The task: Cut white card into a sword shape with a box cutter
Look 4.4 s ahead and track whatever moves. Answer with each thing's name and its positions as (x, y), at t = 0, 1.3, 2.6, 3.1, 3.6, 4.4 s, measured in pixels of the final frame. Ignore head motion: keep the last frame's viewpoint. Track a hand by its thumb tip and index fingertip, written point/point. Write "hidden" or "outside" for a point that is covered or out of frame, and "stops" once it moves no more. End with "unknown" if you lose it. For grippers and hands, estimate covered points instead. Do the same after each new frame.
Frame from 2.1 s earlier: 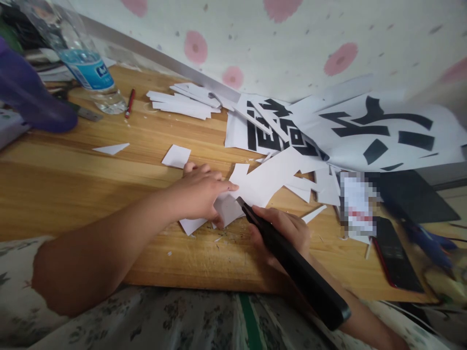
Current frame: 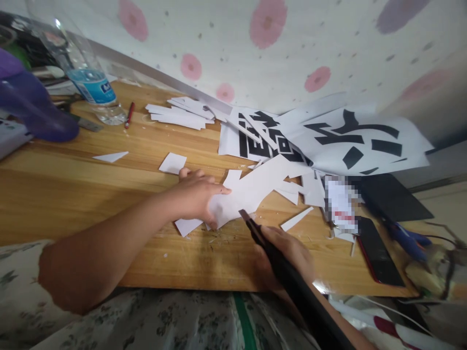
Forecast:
black box cutter: (290, 280) (274, 258) (279, 278) (289, 280) (340, 263) (286, 197)
left hand: (218, 227)/(228, 195) (221, 223)/(229, 194) (218, 225)/(228, 194) (222, 223)/(230, 195) (222, 217)/(229, 191) (209, 210)/(225, 192)
right hand: (256, 243)/(258, 228) (243, 223)/(236, 212) (248, 242)/(244, 225) (250, 240)/(246, 225) (274, 226)/(277, 204) (250, 203)/(246, 192)

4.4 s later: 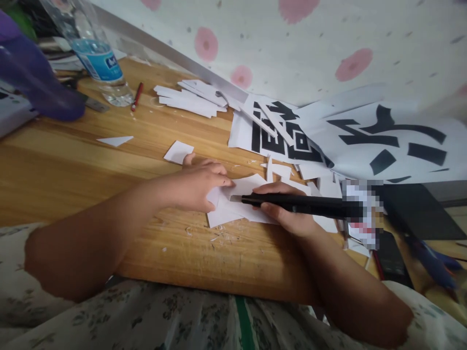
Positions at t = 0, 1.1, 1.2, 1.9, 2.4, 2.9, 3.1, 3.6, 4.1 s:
black box cutter: (303, 204) (299, 223) (300, 225) (307, 232) (320, 242) (399, 266) (409, 263) (358, 250) (324, 188)
white sword-shaped card: (255, 194) (254, 199) (254, 200) (256, 200) (257, 201) (261, 204) (263, 204) (268, 199) (295, 127)
left hand: (213, 207)/(231, 189) (226, 208)/(234, 188) (227, 207)/(235, 188) (225, 209)/(235, 189) (226, 209)/(234, 190) (222, 208)/(233, 188) (220, 206)/(232, 185) (219, 201)/(235, 177) (228, 173)/(230, 140)
right hand: (259, 204)/(256, 193) (256, 213)/(245, 203) (257, 214)/(246, 204) (263, 220)/(253, 209) (271, 227)/(260, 217) (309, 240)/(302, 229) (354, 250)/(345, 228) (311, 246)/(299, 246) (271, 172)/(263, 176)

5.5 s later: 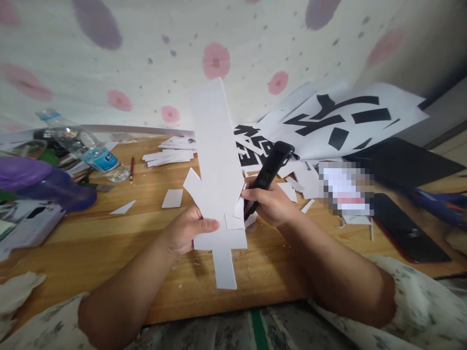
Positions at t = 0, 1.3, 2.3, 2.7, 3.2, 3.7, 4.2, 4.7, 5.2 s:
black box cutter: (266, 178) (264, 179) (265, 193) (261, 197) (266, 200) (290, 167) (296, 173) (291, 179) (264, 208)
white sword-shaped card: (219, 180) (198, 164) (214, 172) (214, 176) (204, 166) (170, 157) (189, 171) (182, 160) (188, 160)
small white card offcut: (234, 223) (224, 207) (229, 219) (223, 221) (225, 217) (256, 181) hidden hidden hidden
left hand: (221, 224)/(229, 211) (216, 210)/(219, 197) (217, 214)/(225, 206) (215, 215)/(225, 208) (211, 213)/(216, 207) (192, 192)/(189, 196) (203, 197)/(206, 197) (201, 196)/(201, 196) (203, 197)/(205, 199)
right hand: (240, 194)/(243, 193) (235, 194)/(232, 195) (233, 215)/(231, 213) (225, 220)/(225, 218) (228, 216)/(233, 215) (255, 179)/(257, 178) (263, 167)/(261, 162) (261, 170)/(268, 159) (233, 208)/(244, 183)

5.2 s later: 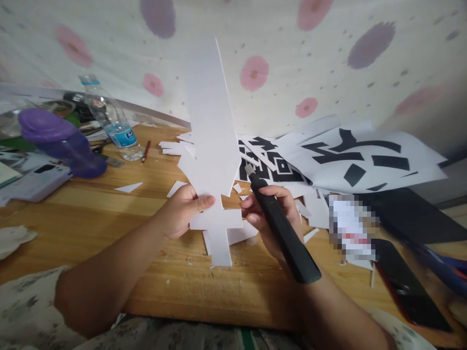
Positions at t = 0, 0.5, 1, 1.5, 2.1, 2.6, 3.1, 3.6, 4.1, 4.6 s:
black box cutter: (279, 225) (287, 228) (282, 205) (266, 240) (239, 252) (235, 256) (234, 257) (235, 255) (241, 238) (243, 235)
white sword-shaped card: (214, 157) (226, 170) (220, 147) (233, 146) (256, 177) (265, 188) (265, 190) (264, 183) (250, 174) (255, 173)
left hand: (220, 197)/(218, 199) (228, 201)/(223, 203) (208, 188)/(199, 196) (210, 193)/(197, 204) (224, 213)/(215, 217) (230, 220)/(220, 218) (230, 223)/(219, 219) (229, 218)/(219, 218) (223, 209)/(212, 211) (228, 208)/(214, 210)
right hand: (247, 217)/(263, 194) (258, 208)/(274, 192) (281, 203)/(294, 176) (252, 246)/(248, 242) (238, 255)/(227, 259) (229, 255)/(219, 256) (227, 256)/(220, 258) (227, 252)/(224, 252) (241, 243)/(231, 247) (220, 240)/(231, 247)

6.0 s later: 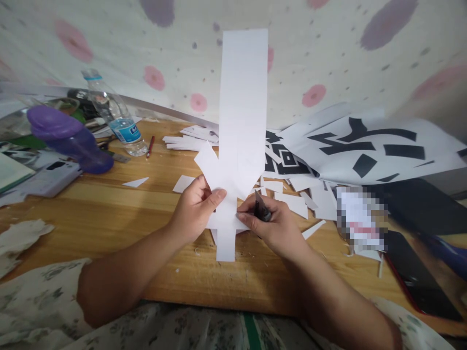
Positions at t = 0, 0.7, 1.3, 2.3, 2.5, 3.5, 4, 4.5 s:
black box cutter: (261, 207) (275, 206) (271, 212) (262, 228) (245, 232) (236, 235) (235, 239) (232, 244)
white sword-shaped card: (239, 154) (235, 167) (223, 149) (248, 160) (256, 165) (268, 171) (268, 173) (272, 179)
left hand: (228, 190)/(224, 184) (229, 186)/(223, 184) (221, 183)/(218, 176) (229, 210)/(225, 222) (224, 218)/(218, 229) (227, 225)/(223, 238) (229, 225)/(222, 238) (227, 229)/(230, 236)
right hand: (238, 215)/(241, 216) (256, 203)/(255, 200) (255, 204)/(253, 211) (255, 237)/(256, 235) (246, 244)/(242, 255) (238, 246)/(239, 253) (237, 248)/(235, 254) (236, 259)/(242, 264)

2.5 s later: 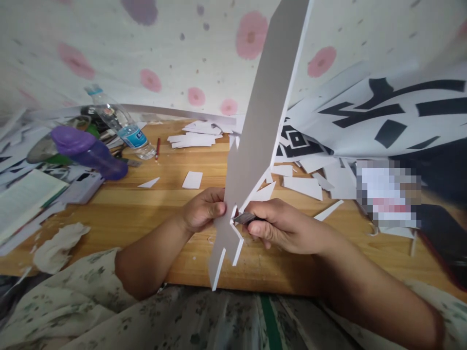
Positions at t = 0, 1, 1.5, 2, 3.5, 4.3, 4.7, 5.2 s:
black box cutter: (247, 218) (240, 221) (239, 225) (237, 231) (264, 218) (256, 189) (256, 192) (258, 195)
white sword-shaped card: (252, 151) (265, 155) (266, 156) (270, 163) (237, 148) (232, 164) (233, 165) (237, 166)
left hand: (225, 206)/(223, 218) (228, 213)/(229, 226) (229, 212)/(228, 226) (228, 216)/(235, 224) (226, 201)/(234, 202) (235, 196)/(242, 193) (236, 199)/(246, 197) (239, 202)/(251, 200)
right hand: (248, 228)/(246, 240) (242, 231)/(245, 239) (240, 234)/(241, 239) (240, 244)/(249, 249) (251, 217)/(253, 224) (251, 191)/(249, 194) (252, 189)/(254, 198) (247, 200)/(253, 206)

